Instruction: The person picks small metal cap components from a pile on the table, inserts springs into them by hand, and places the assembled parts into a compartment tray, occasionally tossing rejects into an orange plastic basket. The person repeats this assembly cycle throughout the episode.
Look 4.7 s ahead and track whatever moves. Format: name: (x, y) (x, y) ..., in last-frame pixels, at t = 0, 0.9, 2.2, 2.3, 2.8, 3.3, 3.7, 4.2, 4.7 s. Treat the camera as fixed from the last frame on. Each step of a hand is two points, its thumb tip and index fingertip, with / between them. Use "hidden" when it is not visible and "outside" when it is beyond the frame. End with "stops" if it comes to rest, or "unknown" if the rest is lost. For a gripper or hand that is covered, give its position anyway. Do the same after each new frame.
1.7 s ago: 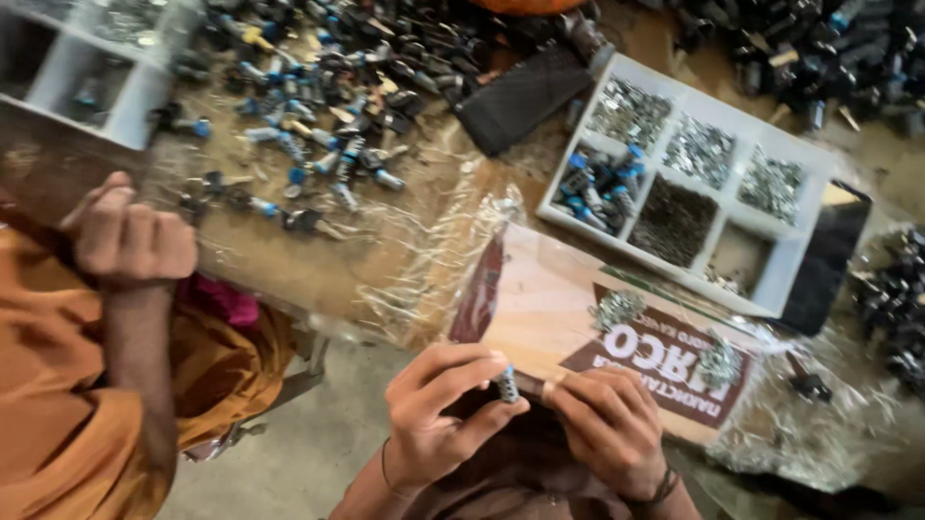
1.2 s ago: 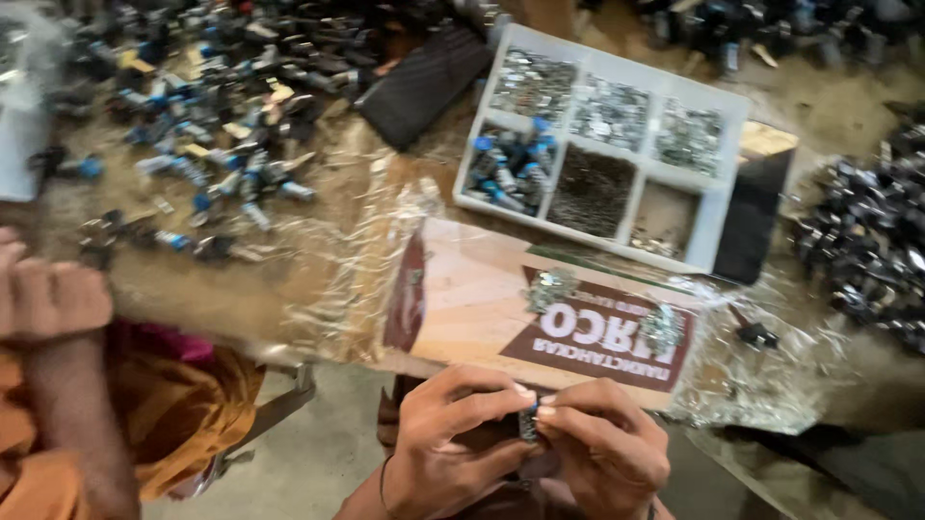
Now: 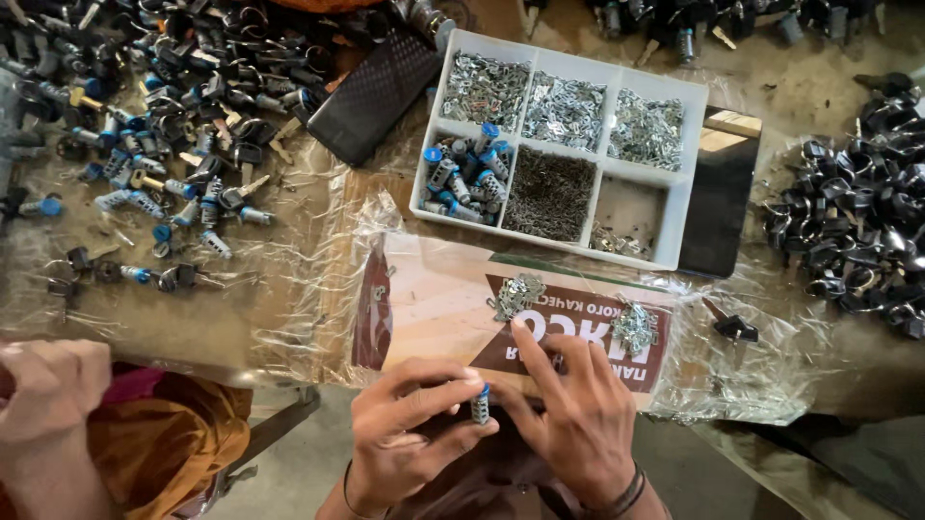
blue-capped lock cylinder: (480, 404) (524, 424) (497, 407) (488, 400) (514, 407) (526, 420) (536, 419) (539, 423) (544, 424)
left hand: (488, 424)/(475, 381) (523, 440)/(521, 398) (508, 426)/(491, 384) (498, 420)/(481, 379) (520, 424)/(508, 382) (530, 443)/(520, 395) (542, 447)/(531, 394) (536, 435)/(538, 398) (543, 443)/(544, 398)
right hand: (502, 388)/(524, 331) (561, 429)/(564, 421) (536, 357)/(552, 328) (517, 353)/(542, 310) (507, 401)/(543, 330) (549, 443)/(555, 436) (566, 420)/(581, 403) (548, 434)/(561, 423) (554, 442)/(565, 433)

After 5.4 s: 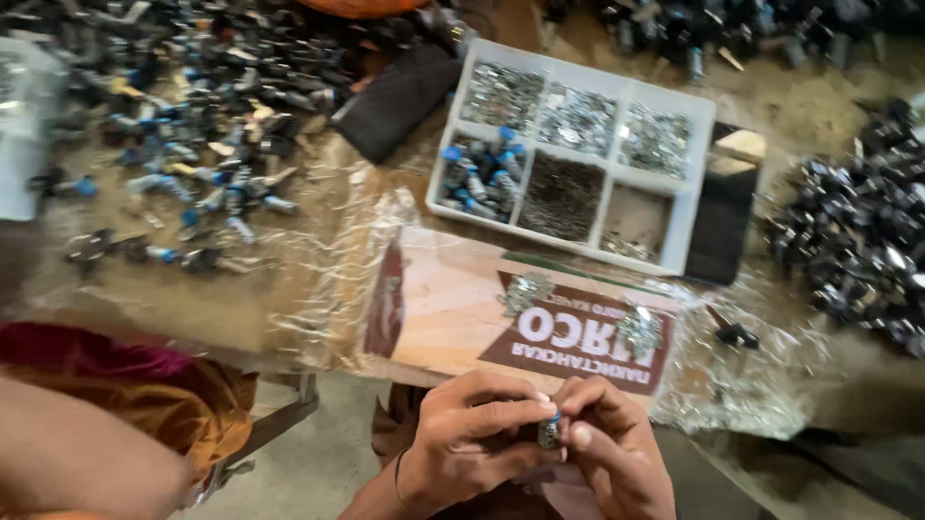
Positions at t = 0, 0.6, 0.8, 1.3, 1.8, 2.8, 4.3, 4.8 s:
blue-capped lock cylinder: (548, 430) (375, 374) (417, 377) (490, 398) (507, 411) (375, 378) (537, 426) (540, 424)
left hand: (549, 451)/(545, 407) (395, 393)/(360, 360) (431, 394)/(403, 357) (495, 416)/(483, 374) (513, 433)/(502, 387) (398, 398)/(360, 360) (533, 439)/(536, 401) (544, 449)/(540, 401)
right hand: (572, 428)/(566, 410) (398, 352)/(425, 280) (482, 388)/(469, 365) (519, 422)/(532, 410) (517, 419)/(530, 406) (416, 367)/(430, 306) (542, 436)/(558, 423) (602, 402)/(641, 378)

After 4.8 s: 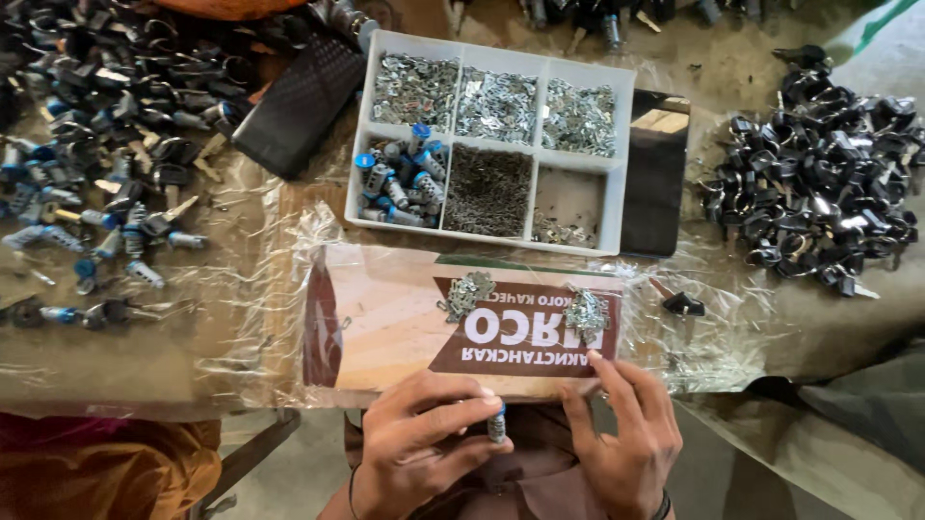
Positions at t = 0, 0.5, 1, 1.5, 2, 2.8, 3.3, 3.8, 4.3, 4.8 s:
blue-capped lock cylinder: (497, 423) (514, 424) (520, 430) (518, 432) (534, 439) (524, 394) (526, 408) (516, 417) (503, 417) hidden
black-headed keys on ring: (681, 303) (681, 303) (681, 303) (681, 303) (681, 303) (695, 350) (573, 413) (557, 414) (547, 408) hidden
left hand: (505, 447)/(493, 400) (521, 450)/(510, 401) (524, 460)/(518, 408) (527, 457)/(513, 411) (530, 459)/(525, 417) (522, 409)/(524, 385) (522, 413)/(524, 392) (510, 424)/(514, 406) (498, 430)/(497, 410) (406, 359)/(392, 340)
right hand: (563, 384)/(597, 355) (571, 411)/(573, 405) (565, 411)/(579, 405) (540, 451)/(543, 442) (553, 441)/(546, 407) (673, 358)/(690, 341) (572, 423)/(578, 399) (539, 426)/(537, 401) (534, 422)/(534, 404) (687, 225)/(691, 144)

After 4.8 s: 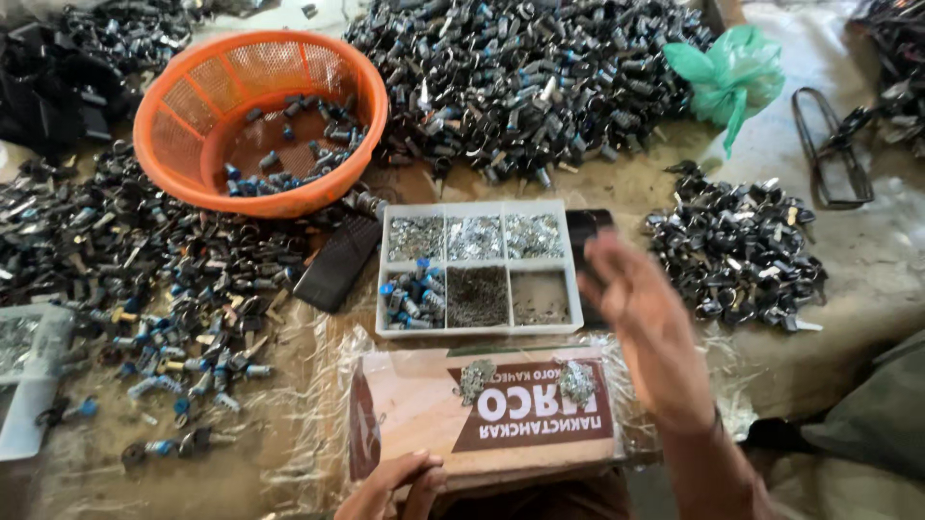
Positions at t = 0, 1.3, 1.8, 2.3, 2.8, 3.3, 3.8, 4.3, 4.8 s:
black-headed keys on ring: hidden (733, 337) (675, 365) (670, 355) (669, 364) stops
left hand: (436, 466)/(421, 447) outside/(669, 499) (521, 495)/(501, 454) (367, 379)/(325, 355) (422, 250)/(436, 217) (415, 230)/(435, 222) (418, 245)/(433, 220) (419, 237)/(428, 224) (400, 237)/(407, 221)
right hand: (612, 303)/(606, 249) (739, 340)/(751, 327) (652, 355)/(663, 351) (639, 338)/(647, 335) stops

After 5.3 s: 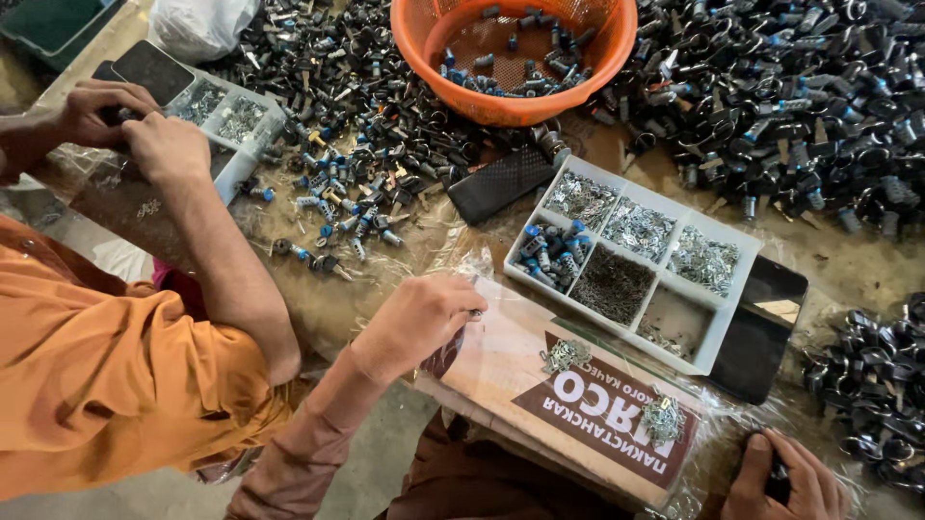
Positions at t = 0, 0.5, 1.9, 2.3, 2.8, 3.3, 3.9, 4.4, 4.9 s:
black-headed keys on ring: (778, 478) (777, 483) (775, 483) (789, 492) (779, 483) (776, 455) stops
left hand: (470, 316)/(479, 310) (464, 328)/(480, 317) (494, 338)/(498, 302) (480, 329)/(498, 307) (477, 340)/(504, 308) (565, 285)/(559, 260) (601, 425)/(631, 376) (595, 326)/(601, 277) (608, 317)/(615, 274)
right hand: (762, 447)/(768, 443) (764, 454)/(769, 451) (759, 448)/(768, 449) (758, 451)/(773, 446) (756, 447)/(764, 446) (799, 486)/(819, 486) (622, 411)/(635, 385) (633, 308)/(646, 290) (630, 310)/(634, 305)

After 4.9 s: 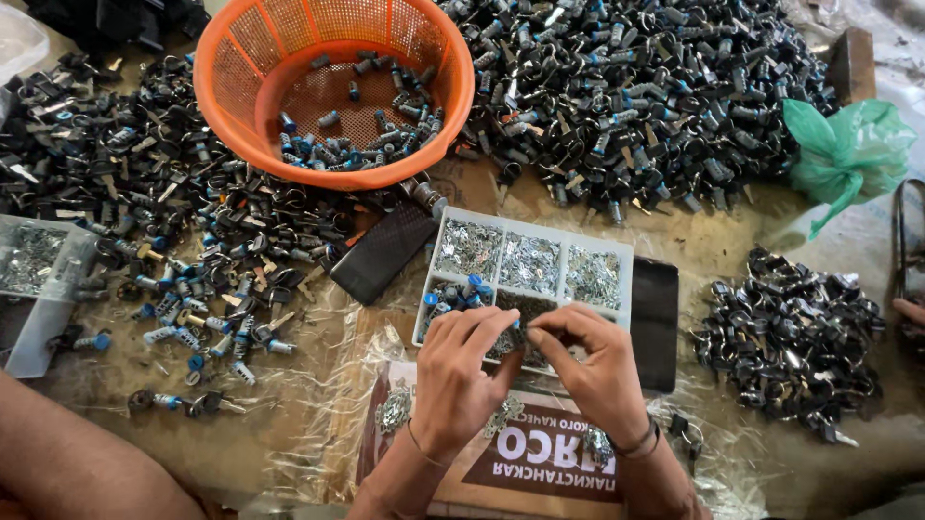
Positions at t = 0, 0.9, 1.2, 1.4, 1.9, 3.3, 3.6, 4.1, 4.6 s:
blue-capped lock cylinder: (516, 334) (523, 344) (522, 344) (526, 347) (523, 346) (521, 348) (523, 352) (523, 352) (515, 344)
left hand: (517, 352)/(511, 312) (521, 356)/(518, 320) (520, 355)/(522, 321) (521, 351)/(525, 323) (523, 360)/(520, 325) (523, 358)/(519, 326) (523, 365)/(523, 332) (526, 362)/(524, 332) (521, 361)/(508, 323)
right hand: (534, 335)/(536, 328) (538, 341)/(541, 340) (536, 339)/(537, 337) (532, 345)/(535, 337) (541, 344)/(538, 347) (539, 358)/(553, 324) (541, 357)/(549, 322) (537, 352)/(539, 347) (551, 337)/(551, 341)

